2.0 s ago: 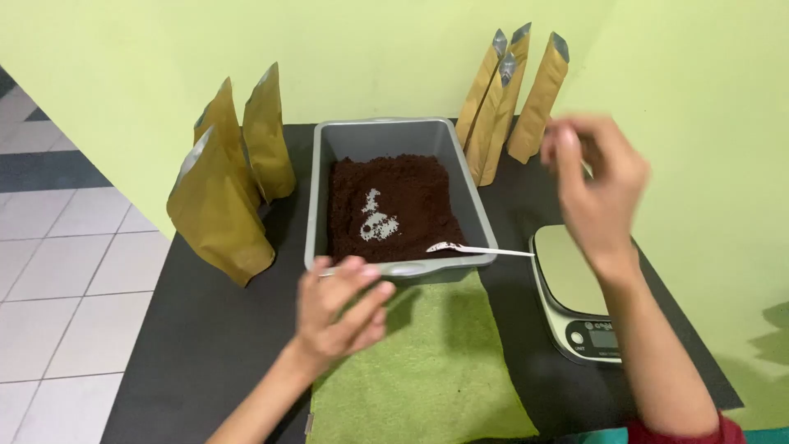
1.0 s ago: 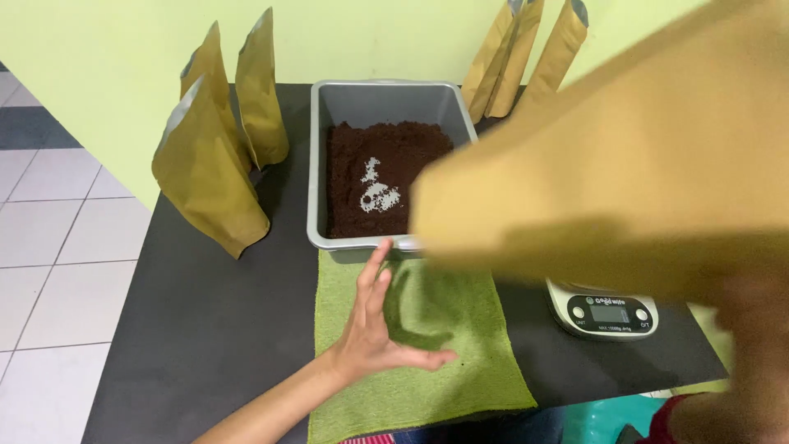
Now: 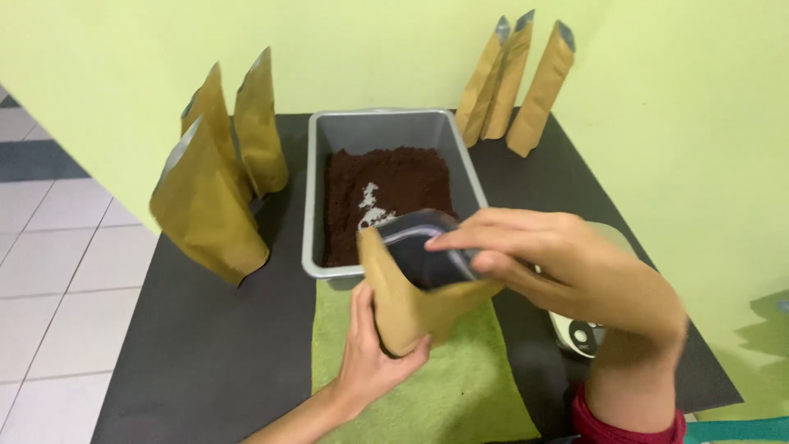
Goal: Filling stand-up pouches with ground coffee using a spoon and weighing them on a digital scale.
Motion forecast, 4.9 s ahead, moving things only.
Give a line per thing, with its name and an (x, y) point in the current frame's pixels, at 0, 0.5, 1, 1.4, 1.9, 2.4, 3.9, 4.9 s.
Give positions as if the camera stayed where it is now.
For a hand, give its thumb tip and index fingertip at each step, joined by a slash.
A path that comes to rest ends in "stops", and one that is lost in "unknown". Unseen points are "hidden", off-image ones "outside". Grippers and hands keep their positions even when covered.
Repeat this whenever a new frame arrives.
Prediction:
brown stand-up pouch: (419, 291) (403, 337) (472, 355) (465, 348) (451, 338) (468, 360) (463, 349) (423, 293)
white plastic spoon: (503, 243) (503, 243) (451, 210) (425, 149) (379, 176) (399, 152) (406, 165) (419, 165)
left hand: (429, 338)/(381, 274) (395, 338)/(355, 290) (429, 373)/(430, 327) (434, 348)/(399, 297) (429, 349)/(391, 288) (435, 362)/(428, 328) (432, 346)/(401, 298) (423, 325)/(362, 265)
right hand: (478, 262)/(430, 255) (460, 224)/(441, 205) (465, 212)/(462, 213) (453, 154)/(452, 162) (404, 173)/(394, 181) (421, 165)/(424, 162) (440, 168)/(437, 170) (442, 160)/(453, 183)

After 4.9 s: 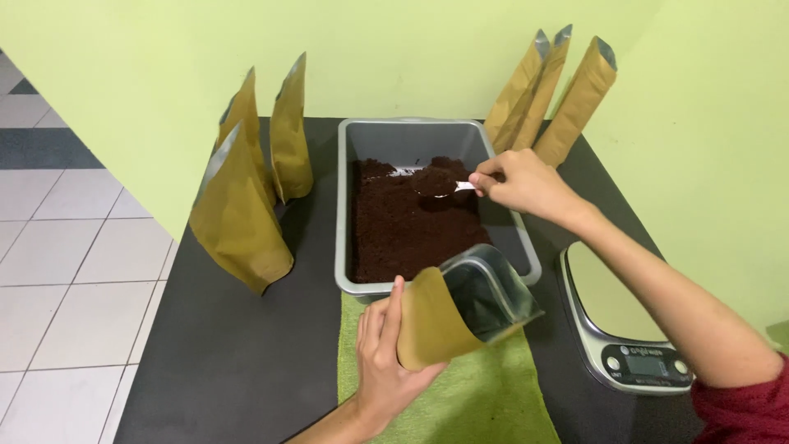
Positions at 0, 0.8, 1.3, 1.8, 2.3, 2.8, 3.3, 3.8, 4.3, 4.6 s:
brown stand-up pouch: (454, 314) (446, 315) (445, 319) (507, 382) (513, 394) (468, 320) (455, 319) (453, 320) (460, 321) (526, 408)
white plastic spoon: (464, 186) (570, 236) (503, 273) (472, 180) (412, 217) (443, 195) (553, 186) (543, 281) (559, 195) (469, 210)
left hand: (452, 348)/(393, 284) (452, 342)/(393, 280) (450, 348)/(393, 281) (477, 385)/(435, 324) (471, 393)/(446, 332) (459, 358)/(405, 288) (454, 356)/(398, 286) (454, 356)/(398, 285) (457, 362)/(401, 291) (482, 403)/(460, 347)
right hand: (475, 178)/(485, 201) (578, 225)/(603, 257) (555, 262)/(554, 273) (484, 175)/(502, 191) (426, 210)/(426, 220) (455, 187)/(455, 197) (569, 174)/(575, 197) (567, 286)/(583, 285) (578, 201)/(578, 203) (482, 205)/(493, 210)

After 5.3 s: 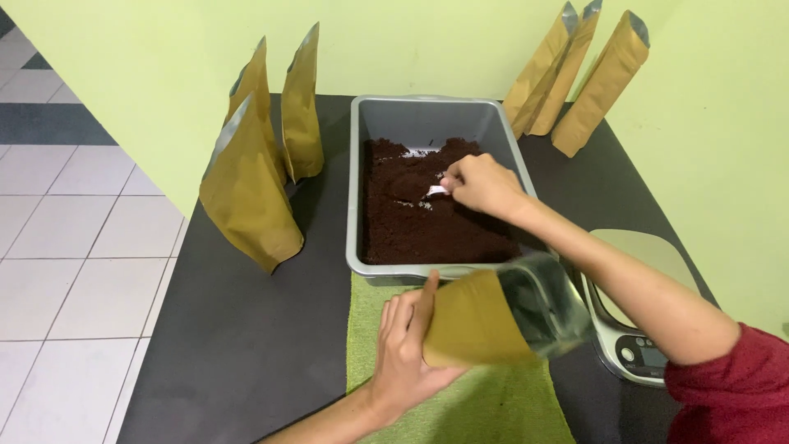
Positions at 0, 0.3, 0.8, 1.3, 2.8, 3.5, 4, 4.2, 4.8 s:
brown stand-up pouch: (496, 317) (479, 299) (470, 301) (467, 302) (481, 300) (471, 300) (476, 300) (502, 336) (527, 383)
white plastic spoon: (438, 189) (484, 171) (622, 207) (561, 264) (473, 170) (583, 264) (605, 196) (521, 173) (418, 197)
left hand: (482, 357)/(428, 276) (468, 342)/(418, 268) (469, 339)/(415, 265) (467, 339)/(413, 265) (467, 347)/(419, 269) (471, 340)/(416, 266) (466, 345)/(417, 267) (483, 368)/(434, 291) (482, 376)/(466, 318)
right hand: (447, 181)/(450, 195) (496, 164)/(497, 176) (640, 200)/(627, 210) (634, 277)/(610, 262) (485, 158)/(490, 175) (611, 259)/(608, 268) (626, 200)/(621, 199) (536, 167)/(541, 172) (429, 190)/(434, 204)

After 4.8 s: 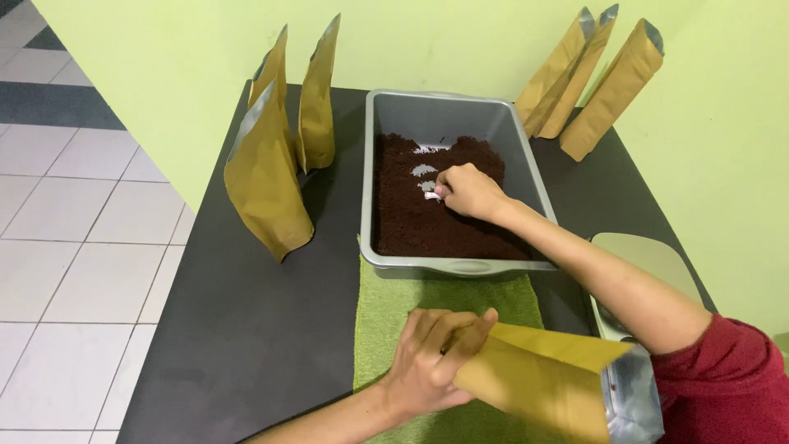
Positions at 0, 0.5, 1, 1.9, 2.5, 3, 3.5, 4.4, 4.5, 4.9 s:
brown stand-up pouch: (549, 380) (496, 297) (489, 297) (483, 302) (537, 381) (539, 373) (506, 312) (483, 299) stops
white plastic spoon: (433, 195) (502, 169) (644, 219) (583, 271) (476, 169) (416, 179) (447, 186) (630, 236) (601, 255) (567, 271)
left hand: (502, 373)/(488, 314) (483, 349)/(439, 268) (484, 338)/(436, 261) (484, 340)/(435, 262) (507, 375)/(476, 312) (498, 378)/(477, 305) (485, 353)/(441, 274) (482, 339)/(435, 261) stops
right hand: (444, 188)/(448, 202) (515, 160)/(521, 179) (659, 210)/(649, 226) (645, 281)/(631, 267) (487, 163)/(497, 170) (425, 173)/(428, 181) (455, 178)/(459, 192) (645, 228)/(635, 241) (628, 254)/(621, 256) (629, 262)/(612, 264)

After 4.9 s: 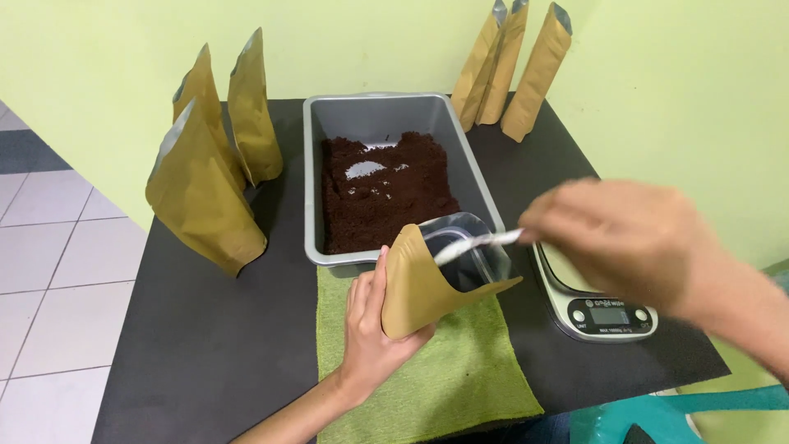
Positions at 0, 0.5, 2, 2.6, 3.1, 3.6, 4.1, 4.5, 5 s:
brown stand-up pouch: (432, 284) (498, 365) (447, 288) (433, 286) (433, 284) (502, 378) (477, 336) (432, 282) (431, 286)
white plastic spoon: (491, 239) (424, 145) (467, 161) (516, 231) (511, 222) (427, 167) (410, 193) (505, 189) (532, 189)
left hand: (435, 321)/(379, 252) (463, 360)/(438, 311) (437, 331)/(388, 261) (436, 322)/(382, 254) (434, 325)/(381, 255) (464, 372)/(440, 315) (456, 357)/(413, 280) (439, 326)/(381, 253) (443, 321)/(378, 249)
right hand: (542, 222)/(527, 226) (451, 146)/(444, 141) (474, 149)/(481, 174) (551, 225)/(542, 230) (563, 212)/(553, 214) (450, 169)/(444, 167) (419, 182)/(422, 199) (524, 181)/(524, 203) (574, 199)/(576, 190)

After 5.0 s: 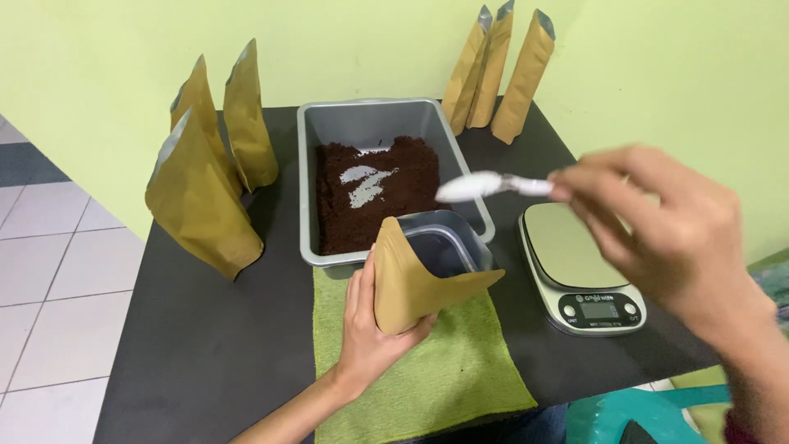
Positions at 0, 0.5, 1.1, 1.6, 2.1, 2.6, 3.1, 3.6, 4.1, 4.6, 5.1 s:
brown stand-up pouch: (422, 281) (412, 264) (438, 275) (433, 280) (442, 311) (627, 197) (641, 181) (641, 181) (641, 181) (641, 181) (635, 186)
white plastic spoon: (515, 185) hidden hidden (431, 213) stops
left hand: (435, 316)/(370, 247) (435, 304)/(364, 240) (391, 287)/(395, 281) (392, 315)/(393, 301) (391, 340)/(396, 327) (558, 219)/(559, 215) (543, 282)/(547, 278) (449, 315)/(450, 330) (445, 306)/(448, 325) (448, 308)/(451, 320) (420, 319)/(423, 330)
right hand: (552, 193)/(553, 184) (468, 232)/(456, 230) (465, 303)/(462, 299) (463, 303)/(462, 304) (470, 328)/(460, 318) (626, 240)/(626, 239) (636, 276)/(629, 276) (518, 334)/(513, 338) (518, 332)/(515, 334) (662, 274)/(662, 262) (657, 215)/(659, 218)

